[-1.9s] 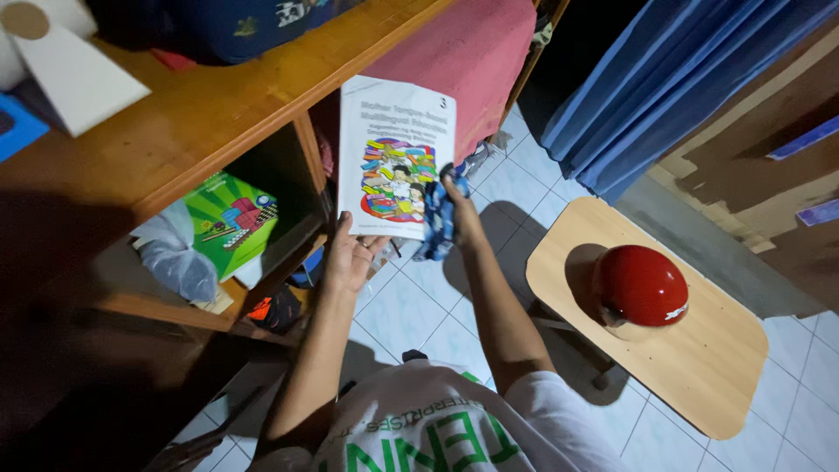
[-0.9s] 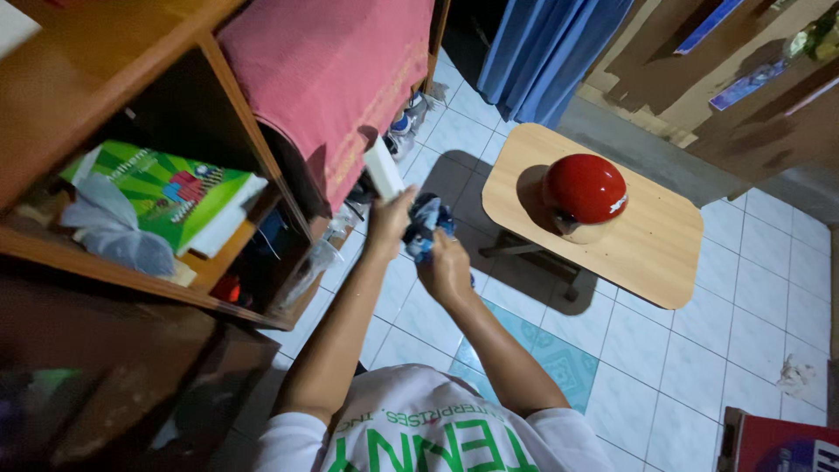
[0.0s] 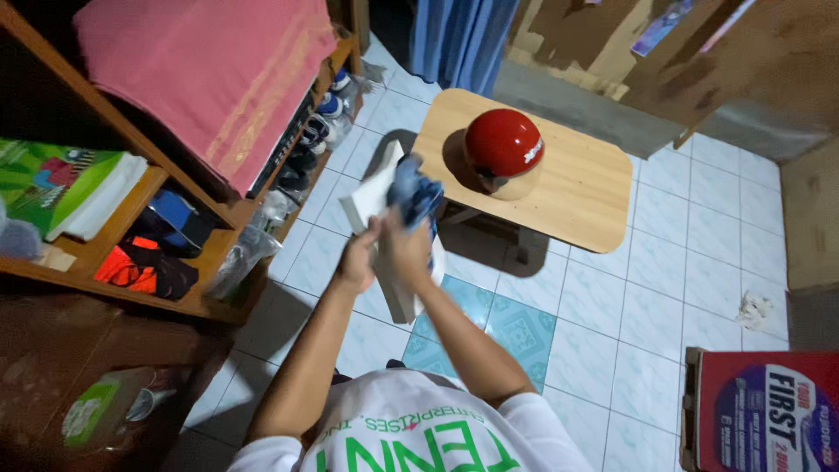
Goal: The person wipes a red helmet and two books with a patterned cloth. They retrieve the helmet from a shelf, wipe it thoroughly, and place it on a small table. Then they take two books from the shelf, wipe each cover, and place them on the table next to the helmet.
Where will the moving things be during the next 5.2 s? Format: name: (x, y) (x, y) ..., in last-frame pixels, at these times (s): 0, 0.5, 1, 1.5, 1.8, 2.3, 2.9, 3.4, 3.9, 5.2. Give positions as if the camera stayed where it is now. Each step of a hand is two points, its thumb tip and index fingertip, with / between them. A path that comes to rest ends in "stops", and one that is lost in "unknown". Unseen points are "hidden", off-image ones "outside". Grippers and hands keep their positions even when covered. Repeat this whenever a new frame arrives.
white Mother Tongue textbook: (380, 216) (400, 214) (406, 214) (372, 238) (368, 223) (400, 212) (398, 185) (421, 199) (422, 200) (532, 171)
blue patterned cloth: (414, 193) (400, 215) (400, 202) (426, 200) (440, 214) (440, 188) (446, 204) (469, 241) (479, 268) (570, 231)
left hand: (372, 218)/(395, 213) (356, 218)/(390, 210) (365, 228)/(379, 217) (322, 223)/(359, 201) (309, 180)/(338, 174) (407, 242)/(404, 221) (406, 210)/(402, 192) (414, 213)/(429, 203) (381, 193)/(401, 194) (530, 170)/(541, 163)
right hand: (386, 207)/(393, 212) (367, 242)/(391, 199) (372, 231)/(380, 200) (431, 170)/(415, 173) (424, 171)/(421, 180) (433, 188)/(426, 200) (430, 210)/(421, 220) (469, 228)/(454, 231) (472, 240)/(470, 235) (621, 213)/(581, 193)

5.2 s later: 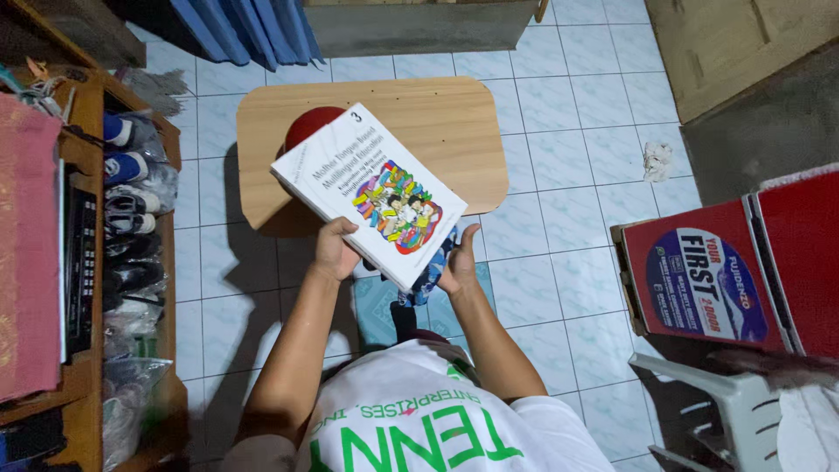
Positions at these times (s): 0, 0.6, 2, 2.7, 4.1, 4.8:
white Mother Tongue textbook: (370, 197) (480, 163) (435, 146) stops
blue patterned cloth: (430, 269) (490, 195) (428, 173) (281, 297) (59, 384) (75, 394)
left hand: (353, 226)/(367, 199) (399, 185)/(394, 181) (379, 197)/(379, 196) (257, 296)/(255, 283) (108, 394)/(69, 390) outside/(6, 375)
right hand: (472, 224)/(424, 216) (489, 169)/(493, 163) (456, 160)/(435, 162) (287, 251)/(263, 269) (72, 344)/(66, 355) (74, 332)/(73, 319)

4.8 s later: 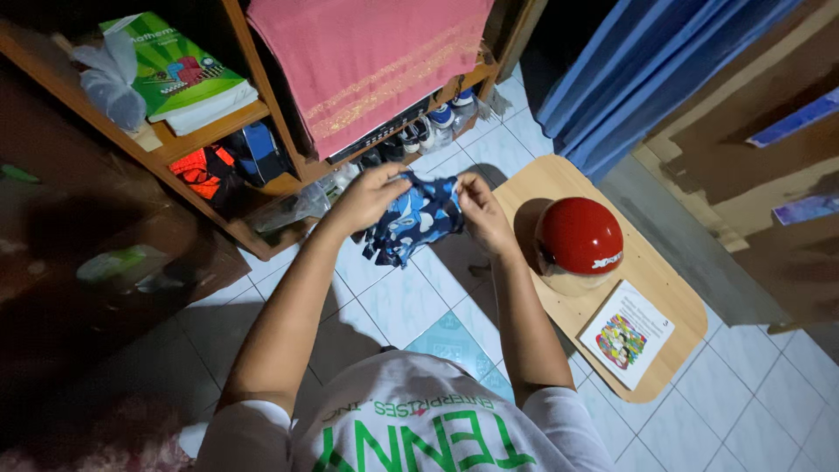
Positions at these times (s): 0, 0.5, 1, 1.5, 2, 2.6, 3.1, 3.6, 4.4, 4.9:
green Mathematics textbook: (177, 68) (177, 68) (177, 68) (177, 68) (177, 68) (177, 68) (184, 54) (160, 47) (237, 107) (268, 79)
blue patterned cloth: (413, 218) (377, 205) (321, 197) (258, 201) (282, 157) (278, 152) (272, 140) (267, 135) (233, 112) (268, 112)
left hand: (408, 182)/(412, 176) (341, 167)/(352, 165) (330, 163)/(339, 167) (240, 163)/(249, 163) (204, 148)/(207, 145) (177, 104)/(177, 106) (184, 66)/(189, 76) (157, 75)/(144, 68) (192, 115)/(194, 109) (226, 98)/(229, 101)
right hand: (461, 196)/(458, 189) (411, 195)/(405, 187) (356, 192)/(326, 190) (289, 176)/(262, 179) (303, 140)/(289, 140) (298, 132)/(282, 135) (296, 121)/(280, 122) (293, 117)/(277, 119) (224, 129)/(251, 121) (260, 128)/(278, 115)

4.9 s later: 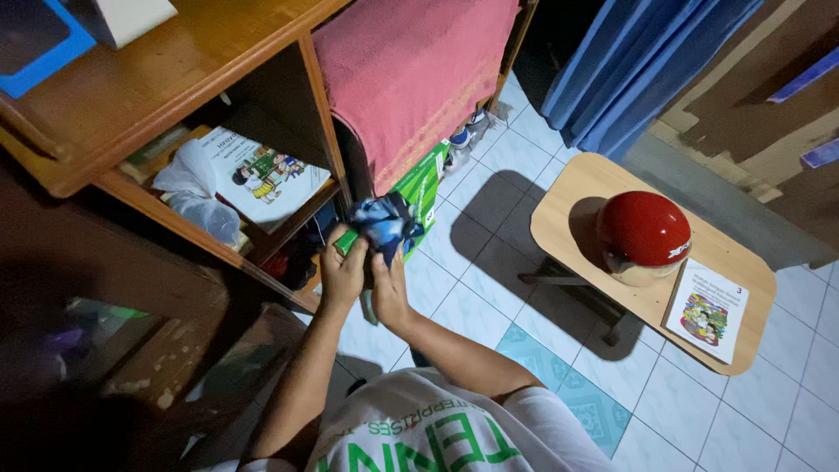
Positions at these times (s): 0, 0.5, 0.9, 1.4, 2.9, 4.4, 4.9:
green Mathematics textbook: (412, 210) (415, 231) (403, 254) (441, 245) (388, 215) (395, 175) (402, 186)
blue patterned cloth: (387, 226) (397, 212) (462, 155) (451, 164) (425, 195) (427, 236) (421, 221)
left hand: (364, 235)/(365, 235) (385, 242)/(381, 240) (370, 250)/(373, 234) (409, 275)/(402, 239) (396, 228)/(380, 198) (417, 193)/(425, 191) (394, 223)/(401, 200)
right hand: (388, 247)/(392, 223) (396, 233)/(398, 213) (475, 160)/(460, 160) (430, 169)/(458, 163) (421, 209)/(398, 205) (410, 262)/(415, 244) (402, 247)/(423, 210)

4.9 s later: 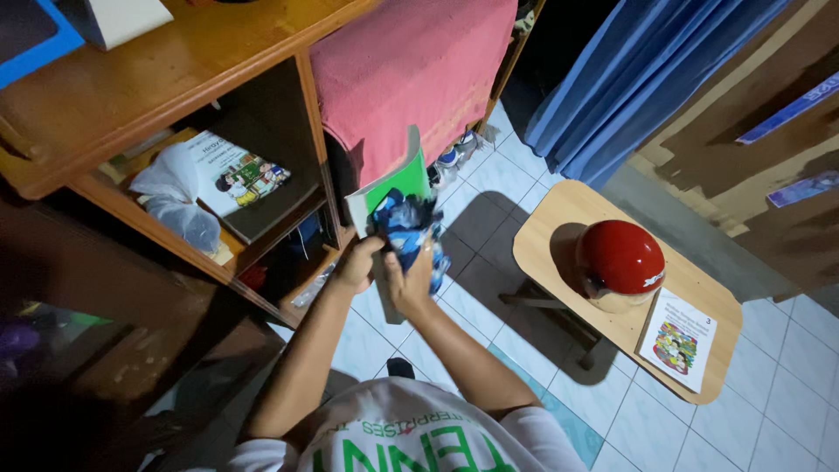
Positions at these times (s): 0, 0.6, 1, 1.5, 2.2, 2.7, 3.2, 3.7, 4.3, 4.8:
green Mathematics textbook: (393, 199) (373, 200) (391, 232) (392, 219) (370, 201) (370, 202) (390, 225) (417, 223) (472, 246) (511, 299)
blue patterned cloth: (410, 233) (394, 247) (431, 250) (444, 306) (385, 239) (409, 226) (479, 253) (483, 290) (522, 313) (530, 385)
left hand: (382, 235)/(390, 213) (359, 224)/(370, 207) (357, 217)/(387, 209) (339, 158)/(364, 167) (381, 199)/(396, 187) (381, 209)/(399, 199) (394, 222)/(417, 217) (391, 187)/(413, 187) (433, 272)/(440, 258) (492, 333)/(482, 303)
right hand: (391, 257)/(413, 223) (377, 265)/(388, 239) (445, 218)/(423, 221) (448, 252)/(432, 241) (367, 265)/(381, 226) (380, 243)/(395, 218) (483, 213)/(463, 219) (476, 261)/(465, 251) (548, 263)/(522, 255) (604, 351)/(565, 326)

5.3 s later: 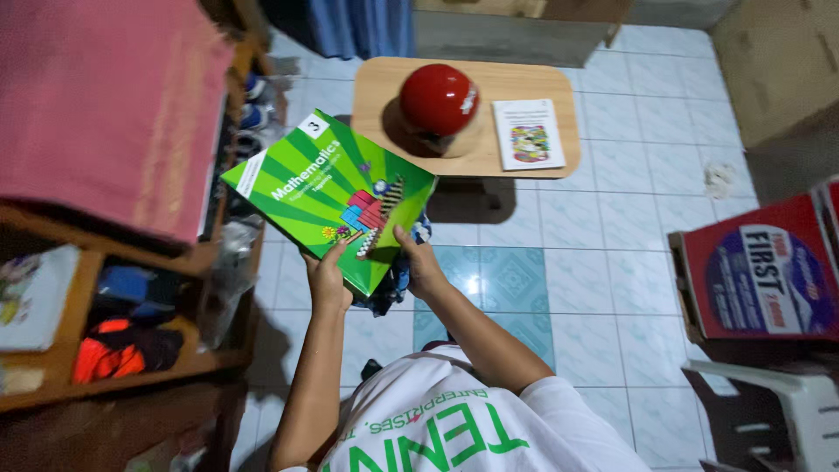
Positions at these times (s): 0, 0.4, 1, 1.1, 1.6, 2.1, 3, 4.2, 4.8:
white Mother Tongue textbook: (528, 134) (528, 134) (528, 134) (528, 134) (528, 134) (528, 134) (525, 136) (535, 102) (535, 102)
green Mathematics textbook: (333, 197) (482, 184) (613, 160) (615, 153) (615, 128) (626, 94) (642, 76) (585, 74) (604, 31)
blue patterned cloth: (396, 275) (503, 266) (610, 226) (614, 219) (613, 185) (634, 145) (657, 125) (609, 127) (539, 87)
left hand: (344, 243)/(319, 224) (454, 220)/(442, 212) (496, 174)/(487, 167) (496, 159)/(489, 153) (500, 117)/(498, 120) (502, 151)/(498, 150) (508, 175)/(503, 158) (516, 175)/(504, 164) (479, 137)/(476, 149)
right hand: (398, 228)/(385, 222) (512, 224)/(502, 218) (617, 196)/(620, 189) (619, 190)/(620, 185) (623, 157)/(627, 155) (637, 120)/(637, 121) (655, 104)/(657, 104) (605, 113)/(607, 114) (558, 70)/(534, 76)

